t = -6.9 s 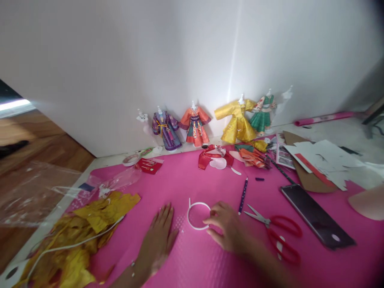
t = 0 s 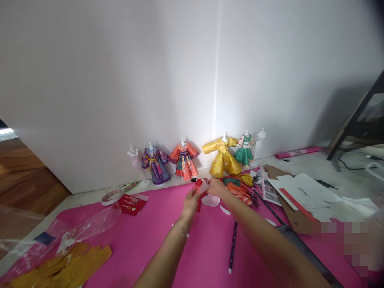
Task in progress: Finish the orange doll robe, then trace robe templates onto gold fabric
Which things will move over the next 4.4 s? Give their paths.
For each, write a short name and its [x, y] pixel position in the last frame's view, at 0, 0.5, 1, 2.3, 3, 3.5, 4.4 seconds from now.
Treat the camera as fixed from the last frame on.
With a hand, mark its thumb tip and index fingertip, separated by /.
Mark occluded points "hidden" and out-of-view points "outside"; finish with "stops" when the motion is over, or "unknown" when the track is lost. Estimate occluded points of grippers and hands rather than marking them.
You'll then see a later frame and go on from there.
red and pink fabric scraps: [205, 192] [199, 193] [192, 196] hidden [199, 204] [199, 199] [204, 183]
left hand: [203, 191]/[203, 190] [199, 183]/[200, 185] [193, 186]/[194, 187] unknown
right hand: [206, 188]/[208, 185] [193, 189]/[195, 188] [228, 184]/[233, 179] [233, 184]/[237, 179] [210, 193]/[208, 185] [208, 186]/[204, 184] [207, 175]/[209, 173]

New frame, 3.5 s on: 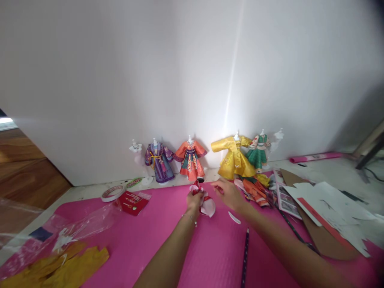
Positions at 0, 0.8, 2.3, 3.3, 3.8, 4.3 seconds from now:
red and pink fabric scraps: [204, 202] [210, 185] hidden [214, 176] stops
left hand: [200, 188]/[200, 188] [200, 199]/[197, 193] [200, 207]/[198, 198] stops
right hand: [216, 188]/[210, 185] [214, 176]/[216, 174] unknown

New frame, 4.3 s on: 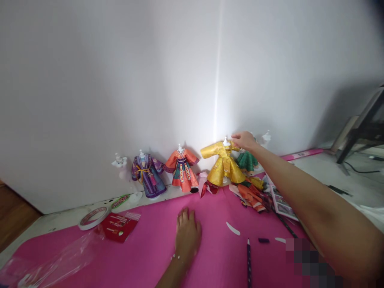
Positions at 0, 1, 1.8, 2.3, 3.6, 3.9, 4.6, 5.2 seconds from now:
left hand: [195, 221]/[193, 211] [219, 151]/[219, 143] [225, 152]/[221, 141] [226, 152]/[222, 141] [194, 256]/[191, 234] [199, 259]/[189, 237] [191, 225]/[184, 212] [191, 222]/[184, 211]
right hand: [232, 140]/[232, 139] [232, 150]/[231, 151] [234, 150]/[233, 152] [234, 149]/[234, 152] [234, 235]/[228, 235] [219, 279]/[211, 259] [205, 219]/[207, 215] [207, 216]/[209, 207]

